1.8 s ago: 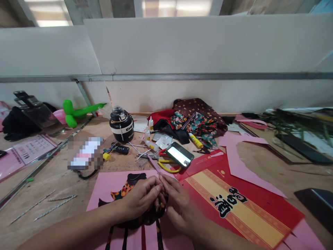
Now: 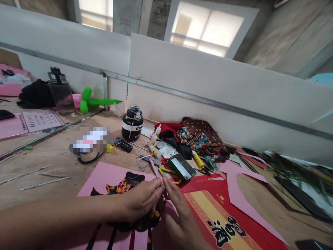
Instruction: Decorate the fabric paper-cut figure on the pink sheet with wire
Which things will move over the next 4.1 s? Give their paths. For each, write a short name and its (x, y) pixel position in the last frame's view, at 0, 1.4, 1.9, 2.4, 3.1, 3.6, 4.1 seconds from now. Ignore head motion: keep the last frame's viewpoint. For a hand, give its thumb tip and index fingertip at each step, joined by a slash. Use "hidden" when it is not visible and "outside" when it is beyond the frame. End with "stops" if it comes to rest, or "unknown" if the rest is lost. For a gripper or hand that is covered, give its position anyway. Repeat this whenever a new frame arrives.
white backing strip: hidden hidden (165, 184) (173, 184) (178, 179) (148, 192) hidden
thin translucent wire-like strand: hidden hidden hidden (180, 178) (204, 166) (217, 168) (202, 168)
left hand: (165, 188)/(166, 196) (164, 190)/(162, 202) (166, 190)/(163, 199) (164, 188)/(162, 197) (166, 185)/(161, 195) (147, 194)/(140, 205) unknown
right hand: (169, 211)/(164, 181) (169, 213)/(162, 181) (166, 209)/(164, 178) (186, 199)/(177, 167) (216, 177)/(209, 155) (236, 170)/(219, 157) (208, 172)/(195, 159)

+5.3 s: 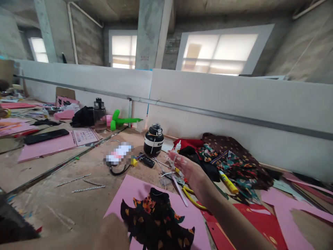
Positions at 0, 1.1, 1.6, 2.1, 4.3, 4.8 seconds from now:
thin translucent wire-like strand: (175, 159) (164, 148) hidden hidden (161, 143) (162, 142)
left hand: (139, 236)/(144, 236) (157, 161)/(163, 154) (157, 157)/(161, 152) (157, 153)/(159, 151) (154, 153)/(160, 147) (155, 153)/(161, 145)
right hand: (181, 159)/(170, 153) (164, 136)/(159, 132) unknown

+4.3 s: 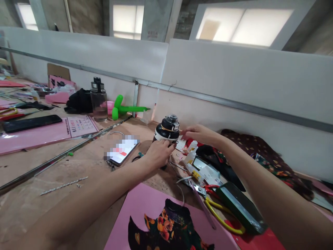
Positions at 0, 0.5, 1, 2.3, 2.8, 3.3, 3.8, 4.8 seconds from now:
right hand: (184, 135)/(181, 138) (184, 139)/(181, 144) (181, 149)/(179, 149) (178, 137)/(179, 140) (178, 131)/(178, 136) (180, 135)/(182, 140) (177, 130)/(179, 138) (176, 130)/(176, 134)

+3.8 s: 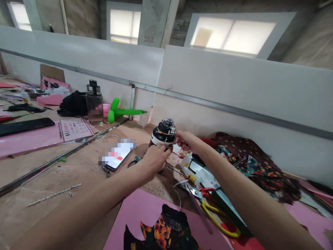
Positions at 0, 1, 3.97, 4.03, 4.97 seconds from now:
right hand: (173, 133)/(175, 142) (173, 133)/(172, 137) (178, 132)/(177, 134) (179, 136)/(178, 138) (170, 149)/(173, 152)

